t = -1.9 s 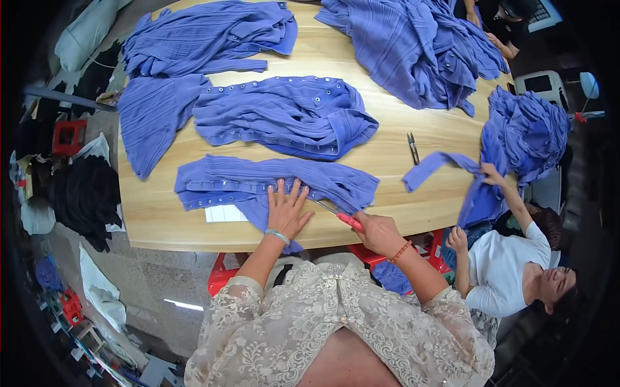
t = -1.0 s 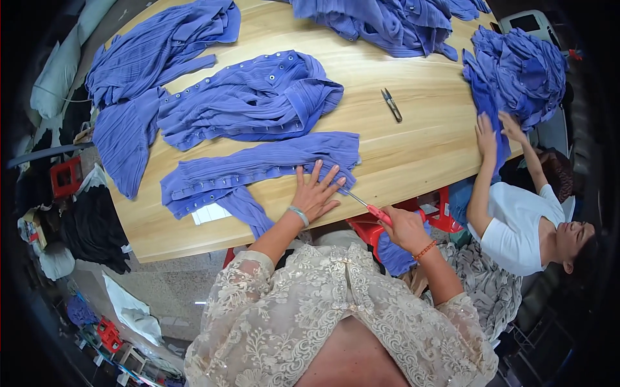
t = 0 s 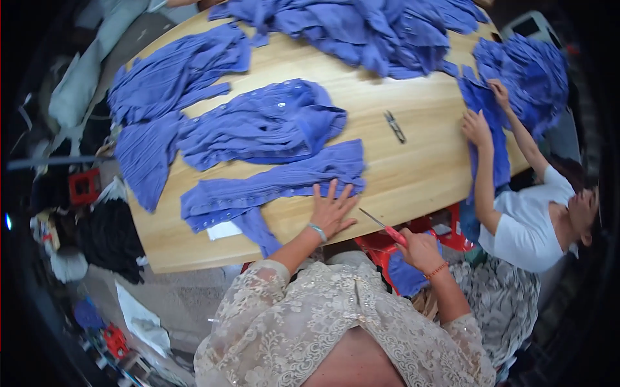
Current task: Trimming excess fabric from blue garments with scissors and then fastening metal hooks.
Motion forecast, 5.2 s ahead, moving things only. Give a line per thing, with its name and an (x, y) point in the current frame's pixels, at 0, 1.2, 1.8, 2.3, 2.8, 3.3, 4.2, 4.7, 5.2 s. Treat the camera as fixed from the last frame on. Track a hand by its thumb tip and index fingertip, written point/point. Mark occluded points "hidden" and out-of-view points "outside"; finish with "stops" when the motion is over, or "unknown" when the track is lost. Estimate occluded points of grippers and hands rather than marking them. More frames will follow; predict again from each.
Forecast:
red air blow gun with metal nozzle: (391, 232) (335, 163) (338, 174) (342, 180) (357, 180) (331, 127) (394, 137) (407, 147) (362, 188)
blue ribbed snap-front garment: (263, 126) (263, 126) (263, 126) (263, 126) (263, 126) (263, 126) (263, 141) (266, 150) (266, 162)
blue ribbed snap-front garment with bright lining: hidden hidden hidden (273, 56) (283, 70) (282, 76) stops
left hand: (355, 221)/(356, 196) (220, 214)/(215, 199) (221, 158)/(222, 148) (281, 87)/(259, 57) (296, 114)/(289, 81) (225, 168)/(221, 153) (214, 174)/(217, 164) (201, 180)/(201, 175) (245, 213)/(233, 195)
right hand: (397, 245)/(404, 237) (343, 186)/(345, 171) (344, 190)/(349, 181) (344, 196)/(348, 187) (358, 195)/(359, 181) (330, 151)/(340, 133) (389, 155)/(391, 152) (402, 166)/(403, 161) (373, 201)/(372, 186)

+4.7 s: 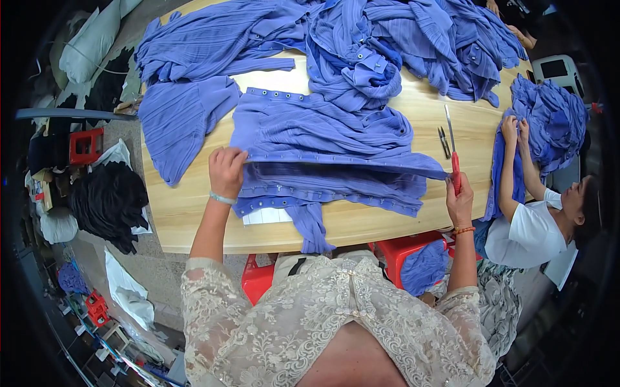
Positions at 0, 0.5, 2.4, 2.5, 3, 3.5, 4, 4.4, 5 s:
red air blow gun with metal nozzle: (455, 164) (410, 194) (326, 209) (328, 212) (352, 215) (360, 219) (377, 222) (394, 223) (413, 231)
blue ribbed snap-front garment: (329, 140) (317, 152) (332, 147) stops
left hand: (243, 160)/(245, 153) (285, 201)/(276, 180) (296, 199)/(292, 175) (298, 200)/(293, 176) (322, 210)/(325, 186) (320, 209)/(324, 184) (338, 216)/(344, 191) (352, 210)/(356, 185) (370, 214)/(380, 189)
right hand: (448, 180)/(449, 176) (417, 208)/(421, 194) (342, 213)/(342, 206) (344, 215)/(344, 208) (367, 224)/(367, 214) (372, 228)/(373, 221) (391, 229)/(388, 221) (401, 234)/(404, 226) (418, 242)/(421, 234)

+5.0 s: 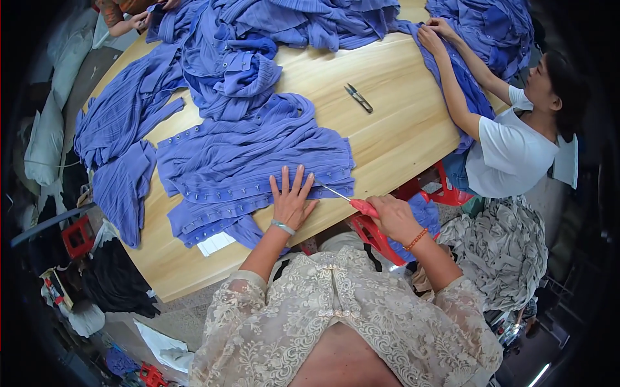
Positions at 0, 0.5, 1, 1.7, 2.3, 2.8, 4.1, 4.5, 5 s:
red air blow gun with metal nozzle: (360, 205) (343, 207) (386, 206) (390, 190) (377, 187) (326, 186) (275, 151) (308, 149) (354, 152)
blue ribbed snap-front garment: (257, 155) (257, 155) (257, 155) (257, 155) (257, 155) (269, 151) (262, 191) (296, 197) (296, 197)
left hand: (315, 202)/(311, 176) (317, 202)/(315, 175) (345, 197)/(345, 168) (353, 196)/(352, 164) (229, 177)/(214, 168) (188, 175)/(179, 157) (207, 242)/(184, 226) (230, 230)/(211, 202) (274, 101)/(261, 71)
right hand: (370, 215)/(370, 204) (355, 216)/(356, 207) (390, 217)/(395, 208) (392, 203)/(397, 192) (380, 195)/(378, 185) (340, 192)/(334, 180) (290, 157)/(277, 146) (317, 157)/(308, 143) (356, 160)/(355, 149)

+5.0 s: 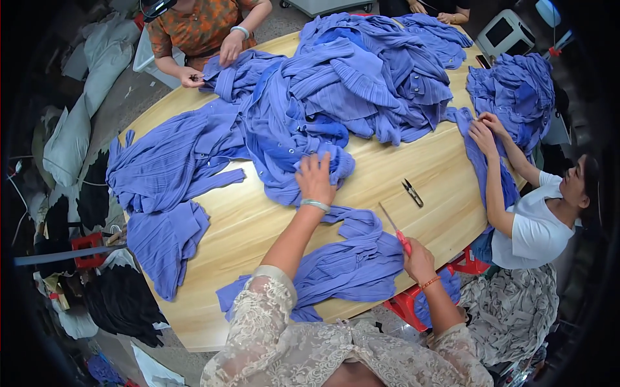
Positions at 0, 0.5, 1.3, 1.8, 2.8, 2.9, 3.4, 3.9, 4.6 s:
red air blow gun with metal nozzle: (403, 241) (432, 222) (332, 131) (268, 136) (361, 174) (314, 172) (324, 159) (346, 169) (302, 98)
blue ribbed snap-front garment with bright lining: (298, 160) (288, 204) (268, 211) (260, 212) (265, 242) (267, 241) (268, 235) (286, 230) (294, 225)
blue ribbed snap-front garment with bright lining: hidden (310, 148) (318, 126) (322, 143) stops
left hand: (336, 187)/(327, 156) (272, 267)/(282, 252) (232, 305)/(235, 289) (229, 306)/(228, 294) (249, 336)/(252, 332) (252, 335)/(254, 331) (252, 336)/(255, 329) (258, 325)/(256, 320) (229, 299)/(226, 292)
right hand: (404, 249)/(404, 239) (423, 227)/(429, 232) (330, 149)/(338, 141) (262, 163)/(282, 157) (363, 199)/(366, 192) (318, 197)/(322, 183) (329, 184)/(331, 173) (349, 188)/(354, 183) (307, 113)/(312, 109)

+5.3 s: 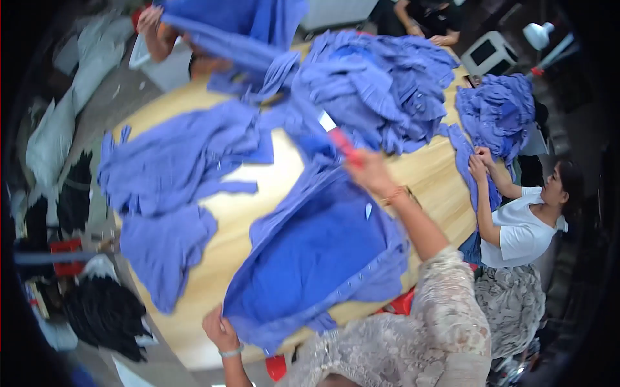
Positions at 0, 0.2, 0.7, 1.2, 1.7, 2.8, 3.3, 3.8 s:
red air blow gun with metal nozzle: (341, 142) (415, 178) (395, 248) (327, 296) (368, 278) (393, 262) (337, 290) (399, 261)
blue ribbed snap-front garment with bright lining: (310, 247) (321, 239) (309, 246) stops
left hand: (222, 318)/(221, 306) (247, 324)/(249, 313) (313, 314)/(297, 300) (313, 308)/(296, 293) (329, 308)/(311, 290) (346, 289)/(333, 268) (344, 289)/(334, 269) (359, 275)/(350, 254)
right hand: (347, 166)/(350, 161) (416, 196)/(417, 192) (408, 249)/(399, 240) (344, 295)/(339, 286) (384, 278)/(370, 272) (406, 266)/(400, 259) (354, 294)/(348, 284) (410, 266)/(408, 259)

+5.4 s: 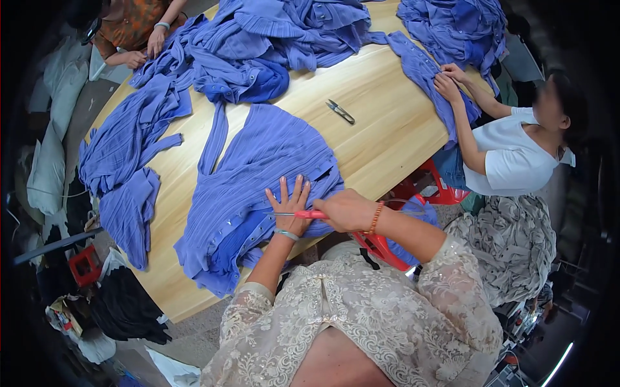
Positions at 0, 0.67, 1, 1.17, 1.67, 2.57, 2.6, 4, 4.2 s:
red air blow gun with metal nozzle: (308, 215) (375, 185) (362, 185) (379, 180) (353, 191) (287, 202) (294, 194) (280, 147) (292, 144)
blue ribbed snap-front garment with bright lining: (240, 75) (240, 75) (240, 75) (240, 75) (240, 75) (240, 75) (240, 75) (222, 145) (226, 142)
left hand: (317, 208)/(309, 183) (342, 193)/(337, 167) (343, 194)/(339, 169) (343, 194)/(337, 168) (342, 197)/(337, 172) (285, 216)/(273, 199) (282, 210)/(271, 195) (241, 210)/(228, 200) (262, 171)/(243, 150)
right hand: (327, 219)/(323, 208) (386, 194)/(390, 186) (373, 196)/(378, 187) (388, 192)/(394, 183) (365, 197)/(359, 186) (304, 207)/(298, 195) (310, 201)/(305, 189) (286, 157)/(293, 155) (294, 155)/(301, 154)

